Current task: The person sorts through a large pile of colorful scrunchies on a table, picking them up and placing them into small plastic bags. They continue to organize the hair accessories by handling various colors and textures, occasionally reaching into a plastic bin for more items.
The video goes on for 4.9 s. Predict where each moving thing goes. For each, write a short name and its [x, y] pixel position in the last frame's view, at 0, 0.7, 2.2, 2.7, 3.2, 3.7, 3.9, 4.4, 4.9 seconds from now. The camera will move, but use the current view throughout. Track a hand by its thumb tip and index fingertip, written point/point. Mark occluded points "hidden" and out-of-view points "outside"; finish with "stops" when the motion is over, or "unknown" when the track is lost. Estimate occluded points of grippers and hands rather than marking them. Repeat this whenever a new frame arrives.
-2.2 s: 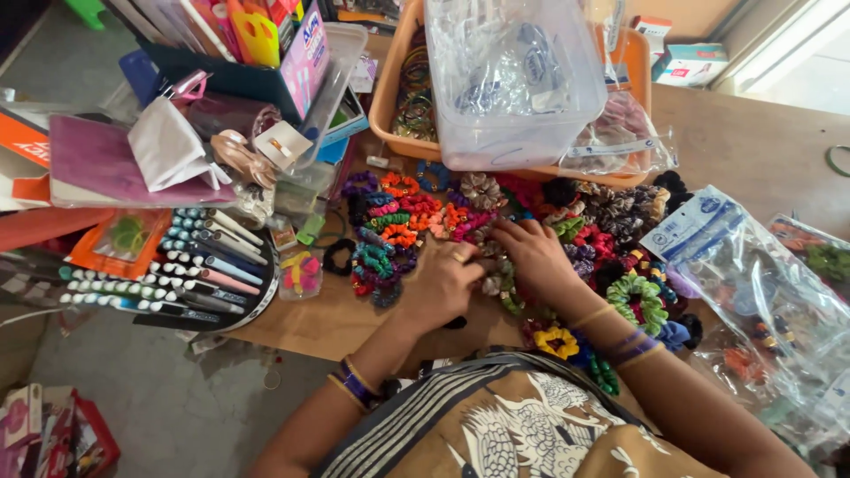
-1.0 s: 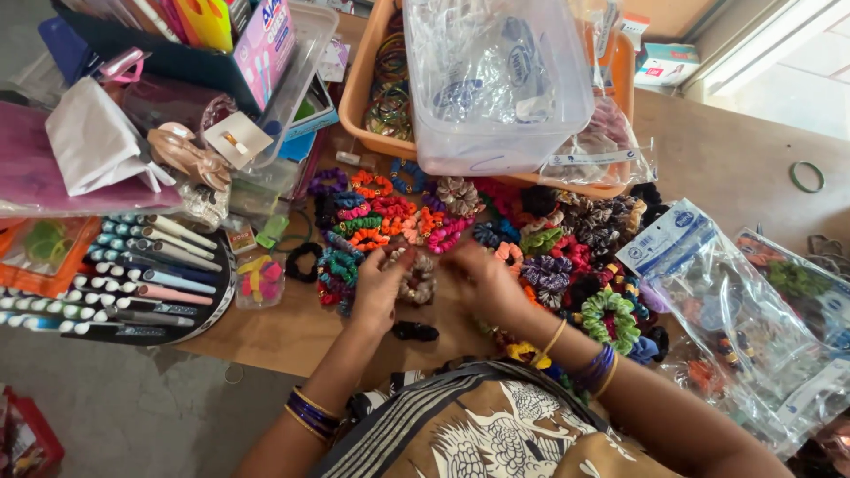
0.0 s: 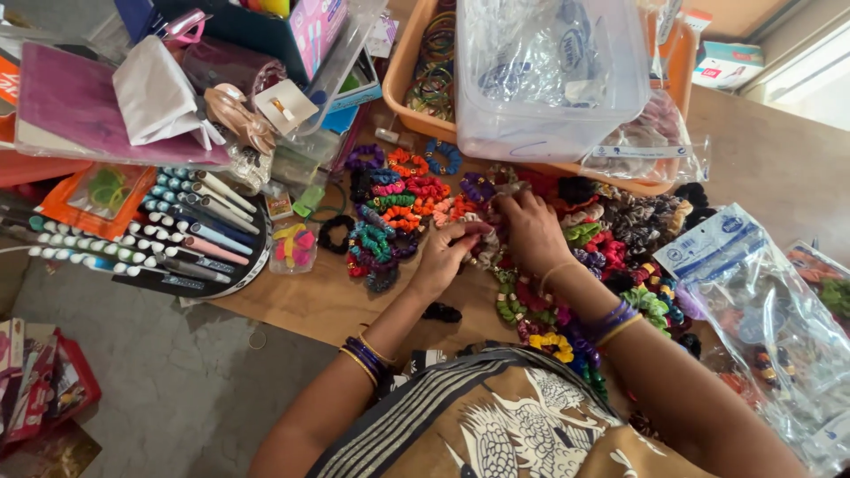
bunch of beige satin scrunchies: [481, 243] [478, 237] [472, 229] [472, 226] [460, 223] [480, 231] [486, 241] [484, 242] [470, 238]
large orange scrunchie: hidden hidden [624, 239] [620, 247] [548, 281] [548, 310] stops
yellow scrunchie: hidden hidden [589, 268] [585, 280] [581, 292] [577, 304] stops
olive green scrunchie: hidden hidden [592, 222] [569, 246] [561, 226] [534, 202] stops
left hand: [475, 235]/[488, 229] [478, 236]/[479, 215] [455, 226]/[461, 201] [452, 220]/[459, 200] [436, 222]/[446, 196] [471, 238]/[468, 204] [486, 253]/[481, 214] [488, 257]/[487, 216] [460, 246]/[463, 210]
right hand: [511, 224]/[500, 196] [535, 264]/[534, 242] [590, 233]/[597, 220] [646, 223]/[627, 223] [554, 267]/[562, 231] [538, 238]/[539, 230] [537, 241]/[536, 228] [510, 273]/[505, 251] [574, 237]/[560, 202]

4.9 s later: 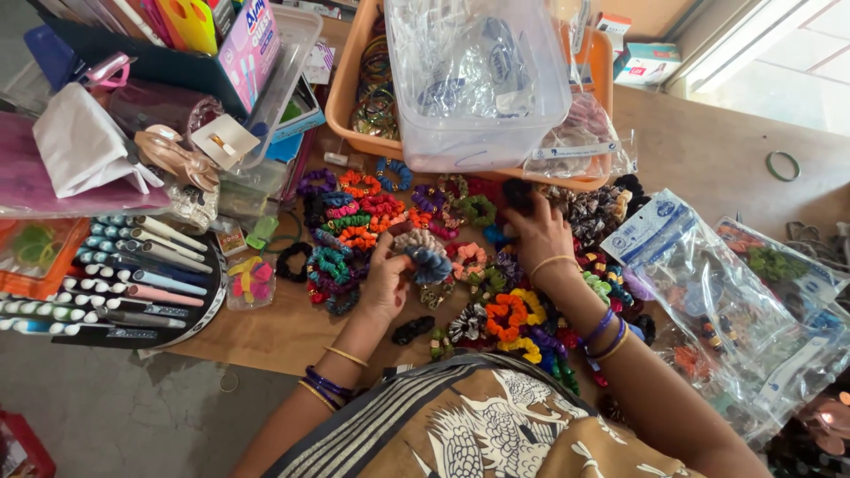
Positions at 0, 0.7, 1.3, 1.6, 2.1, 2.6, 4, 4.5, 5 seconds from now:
bunch of beige satin scrunchies: [422, 254] [412, 249] [412, 251] [412, 252] [413, 251] [416, 249] [368, 286] [359, 285] [397, 266]
light green scrunchie: [596, 287] [596, 287] [596, 287] [596, 287] [583, 271] [631, 249] hidden [556, 248] [576, 233]
large orange scrunchie: [505, 317] [505, 317] [505, 317] [505, 317] [505, 317] [505, 317] [534, 212] [503, 224] [503, 224]
yellow scrunchie: [519, 349] [519, 349] [519, 349] [519, 349] [519, 349] [519, 349] [541, 234] [488, 265] [477, 256]
left hand: [414, 263]/[412, 227] [411, 254]/[401, 220] [397, 253]/[399, 220] [398, 252]/[401, 219] [401, 251]/[404, 217] [403, 251]/[409, 219] [352, 289]/[352, 259] [341, 278]/[348, 261] [384, 256]/[388, 236]
right hand: [521, 240]/[504, 208] [524, 223]/[526, 208] [605, 205]/[615, 194] [581, 230]/[607, 180] [591, 274]/[575, 237] [608, 248]/[599, 195] [537, 212]/[526, 209] [561, 234]/[553, 226] [491, 284]/[501, 259]

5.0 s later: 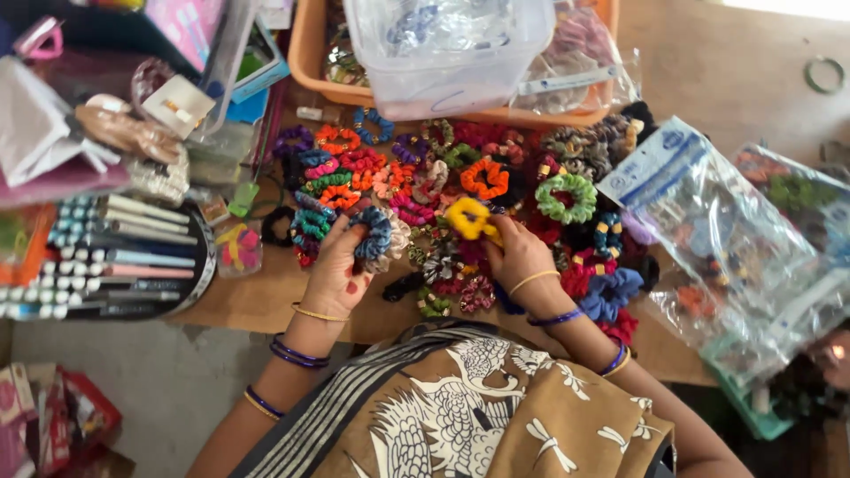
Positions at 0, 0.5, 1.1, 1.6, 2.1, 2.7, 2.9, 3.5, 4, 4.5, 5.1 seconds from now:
bunch of beige satin scrunchies: [380, 236] [389, 221] [400, 213] [407, 212] [399, 209] [414, 213] [425, 209] [417, 216] [373, 187] [279, 154] [252, 133]
light green scrunchie: [566, 198] [566, 198] [566, 198] [566, 198] [570, 196] [574, 194] [530, 213] [523, 218] stops
yellow scrunchie: [469, 218] [418, 231] stops
large blue satin scrunchie: [610, 293] [611, 275] [573, 245] [546, 224] [505, 254] stops
crimson satin scrunchie: [616, 327] [616, 316] [616, 307] [618, 317] stops
left hand: [364, 227]/[368, 205] [378, 211]/[380, 186] [396, 198]/[403, 179] [407, 208]/[404, 178] [392, 201]/[393, 180] [408, 207]/[409, 180] [420, 206]/[420, 175] [416, 220]/[412, 183] [355, 169]/[368, 171] [258, 164]/[264, 155] [224, 138]/[245, 121]
right hand: [484, 248]/[495, 219] [593, 272]/[613, 251] [613, 252]/[634, 228] [489, 265]/[501, 219] [533, 218]/[530, 195] [562, 212]/[570, 179] [510, 237]/[509, 208] [556, 184]/[570, 136] [544, 232]/[540, 200] [467, 182]/[462, 170] [511, 176]/[515, 161]

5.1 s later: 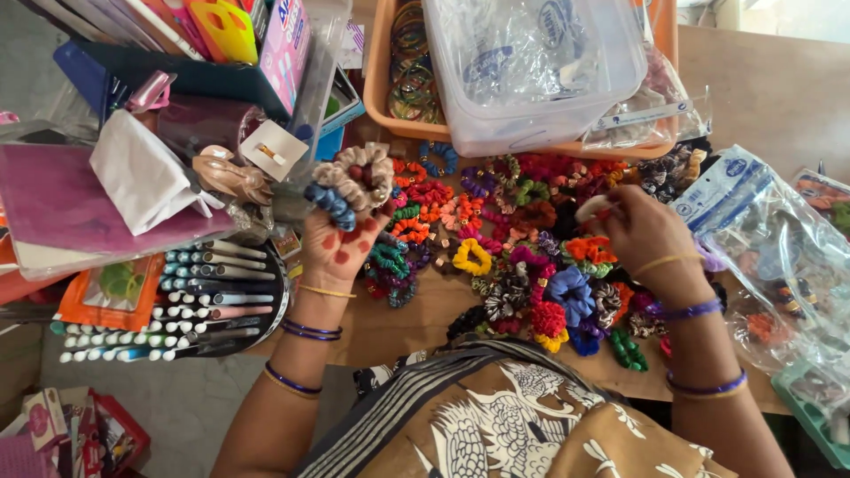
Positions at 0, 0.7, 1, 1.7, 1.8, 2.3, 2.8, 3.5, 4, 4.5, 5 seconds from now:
bunch of beige satin scrunchies: [352, 183] [390, 200] [428, 235] [501, 275] [504, 280] [508, 277] [504, 285] [486, 267] [462, 248] stops
large orange scrunchie: [590, 248] [590, 248] [590, 248] [590, 248] [590, 248] [590, 248] [590, 248] [590, 248] [592, 233] [665, 191] [613, 196]
cream scrunchie: [594, 208] [578, 230] [524, 225] [548, 230] [536, 228] [530, 228] hidden hidden hidden hidden hidden
left hand: [327, 189]/[345, 171] [367, 197]/[385, 189] [415, 217]/[430, 201] [505, 276]/[518, 248] [504, 281]/[524, 254] [504, 275]/[527, 247] [501, 284]/[524, 253] [481, 260]/[503, 237] [450, 244]/[466, 212] [450, 246]/[464, 220] [445, 240]/[465, 210]
right hand: [599, 219]/[601, 204] [583, 225]/[583, 212] [530, 221]/[546, 199] [540, 226]/[540, 211] [541, 239]/[535, 212] [541, 240]/[541, 204] [533, 245]/[531, 238] [735, 169]/[801, 138] [587, 239]/[604, 207] [649, 201]/[663, 181] [563, 236]/[592, 215]

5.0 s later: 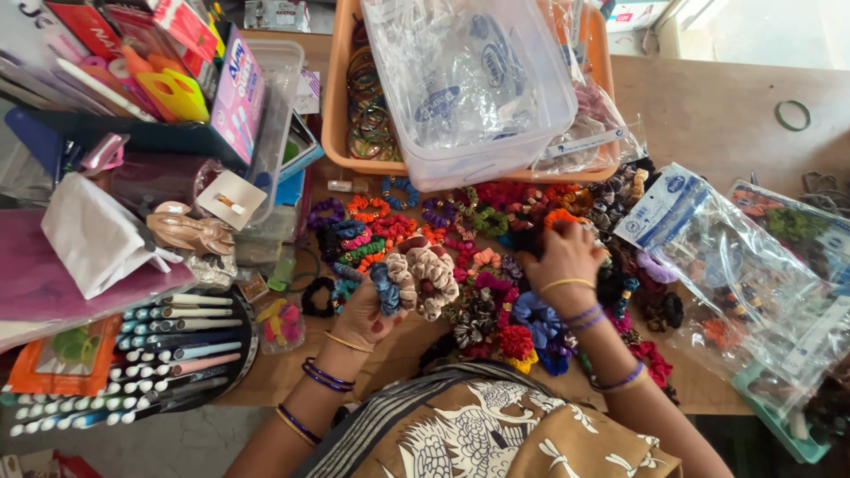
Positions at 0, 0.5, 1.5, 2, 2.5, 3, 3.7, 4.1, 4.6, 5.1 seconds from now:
bunch of beige satin scrunchies: [416, 280] [406, 283] [454, 280] [450, 286] [403, 266] [395, 268] [432, 279] [434, 287] [449, 297] [458, 323]
large orange scrunchie: [562, 220] [527, 239] [490, 272] [491, 273] [527, 248] [509, 258] [484, 270] [489, 274] [479, 276] [478, 265]
olive green scrunchie: [490, 222] [490, 222] [490, 222] [490, 222] [490, 222] [481, 238] [468, 261] [473, 265] [470, 258] [463, 256]
left hand: [401, 274]/[421, 243] [381, 269]/[405, 264] [449, 277]/[451, 250] [452, 285]/[461, 272] [397, 260]/[396, 248] [373, 262]/[372, 259] [424, 275]/[425, 234] [424, 280]/[436, 261] [450, 303]/[461, 266] [455, 319]/[480, 282]
right hand: [523, 259]/[549, 238] [550, 249]/[549, 238] [490, 270]/[483, 265] [492, 269]/[485, 261] [546, 243]/[544, 227] [495, 234]/[494, 212] [482, 275]/[477, 250] [491, 274]/[479, 241] [482, 272]/[475, 250] [454, 262]/[466, 235]

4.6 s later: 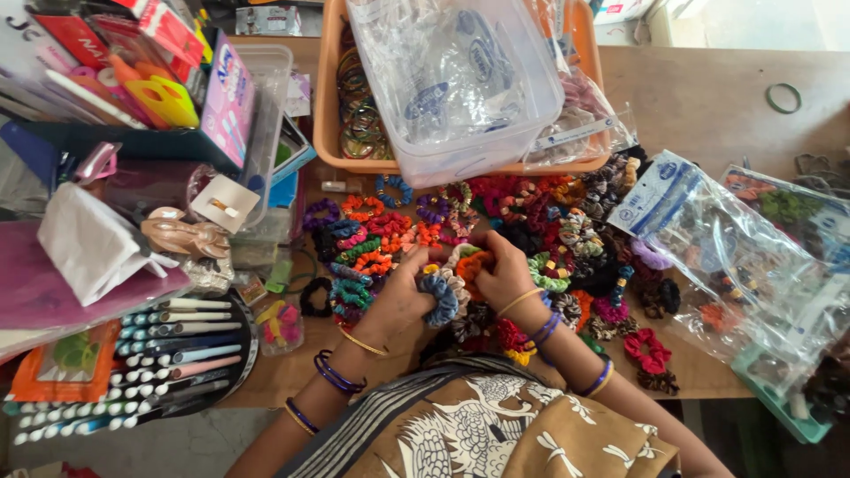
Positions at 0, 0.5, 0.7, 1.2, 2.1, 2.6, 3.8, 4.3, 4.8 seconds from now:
bunch of beige satin scrunchies: [445, 292] [455, 316] [447, 305] [407, 276] [399, 264] [376, 260] [436, 272] [423, 277] [424, 274]
light green scrunchie: [550, 272] [550, 272] [550, 272] [550, 272] [550, 272] [560, 226] [568, 246] stops
large orange scrunchie: [473, 270] [466, 257] [454, 254] [424, 244] [429, 242] [399, 226] hidden hidden hidden
olive green scrunchie: [465, 252] [457, 250] [445, 251] hidden hidden hidden hidden hidden hidden
maroon scrunchie: hidden hidden hidden [532, 214] [405, 230] [376, 221] [449, 240] [448, 240] [439, 240]
black velvet scrunchie: hidden hidden hidden hidden [514, 235] [514, 235] [489, 231] [438, 249] [434, 245]
left hand: [446, 298]/[456, 260] [452, 313]/[475, 275] [451, 294]/[464, 266] [406, 269]/[411, 240] [392, 239]/[390, 247] [357, 239]/[358, 233] [429, 255]/[425, 253] [415, 261]/[416, 257] [414, 264]/[416, 260]
right hand: [477, 267]/[470, 245] [449, 258]/[460, 230] [459, 266]/[459, 227] [522, 238]/[520, 216] [551, 246]/[545, 234] [605, 240]/[602, 226] [495, 246]/[497, 234] [506, 247]/[499, 234] [513, 240]/[538, 222]

